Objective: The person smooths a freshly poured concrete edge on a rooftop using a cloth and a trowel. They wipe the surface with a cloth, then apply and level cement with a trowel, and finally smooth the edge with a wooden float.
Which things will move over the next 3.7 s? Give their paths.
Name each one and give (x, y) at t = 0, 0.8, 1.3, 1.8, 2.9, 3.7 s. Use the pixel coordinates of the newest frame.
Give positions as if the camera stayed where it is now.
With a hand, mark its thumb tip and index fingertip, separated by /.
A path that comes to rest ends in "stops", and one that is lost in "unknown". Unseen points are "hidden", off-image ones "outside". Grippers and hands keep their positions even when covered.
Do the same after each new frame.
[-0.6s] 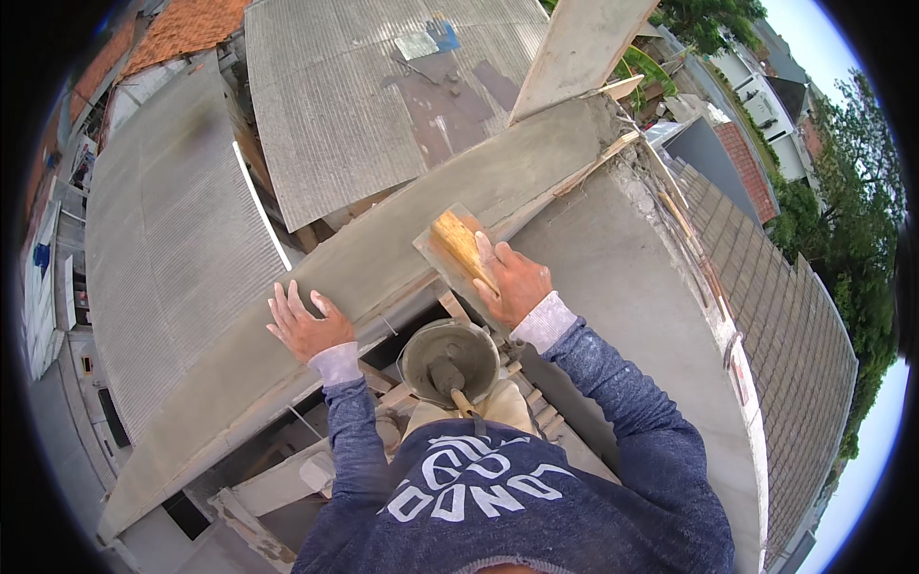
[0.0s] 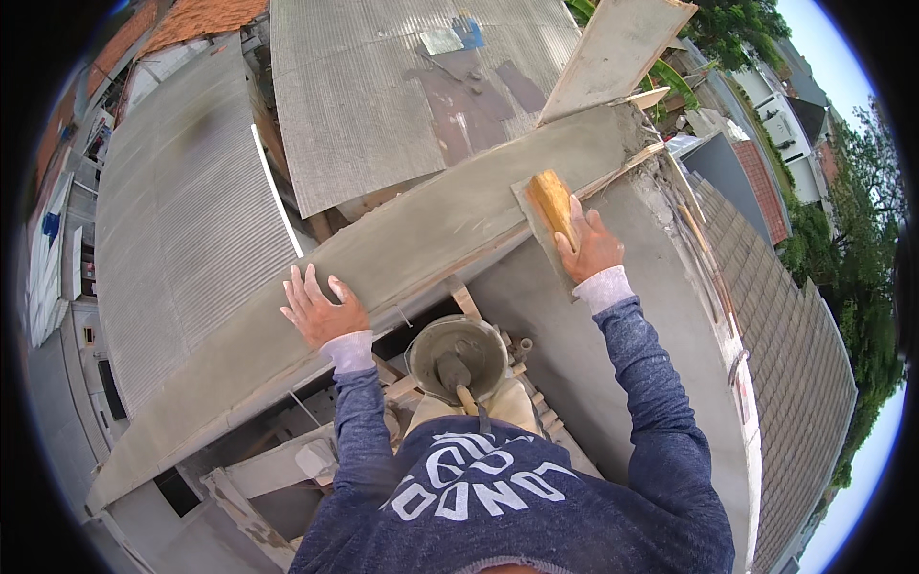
wooden float: (550, 215) (555, 165) (537, 170) (321, 250) (455, 185) (472, 195)
left hand: (329, 282)/(309, 268) (333, 278)/(313, 263) (322, 285)/(296, 266) (322, 282)/(290, 267) (228, 375)/(210, 392) (235, 355)/(216, 377)
right hand: (559, 242)/(572, 200) (551, 187)/(567, 152) (540, 193)/(551, 154) (352, 273)/(346, 226) (469, 212)/(475, 170) (472, 222)/(480, 180)

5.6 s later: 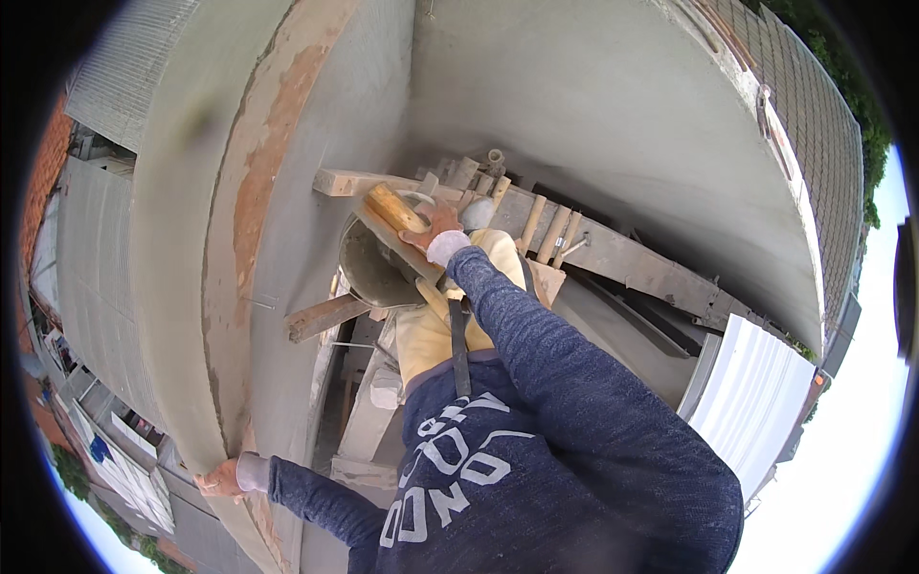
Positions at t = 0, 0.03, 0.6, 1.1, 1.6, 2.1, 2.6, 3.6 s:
wooden float: (395, 222) (394, 221) (397, 214) (408, 211) (426, 205) (418, 200) (415, 207) (462, 198)
cement bucket: (385, 258) (385, 258) (385, 258) (385, 258) (385, 258) (385, 258) (385, 258) (392, 304)
left hand: (195, 479)/(189, 464) (195, 478)/(188, 464) (192, 479)/(185, 465) (199, 497)/(186, 481) (193, 488)/(173, 473) (295, 397)/(277, 406) (352, 281)/(342, 279) (386, 287)/(376, 274)
right hand: (404, 239)/(418, 211) (404, 237)/(417, 209) (408, 237)/(417, 207) (417, 231)/(428, 206) (429, 215)/(433, 199) (420, 210)/(424, 192) (417, 214)/(421, 200) (437, 211)/(418, 191)

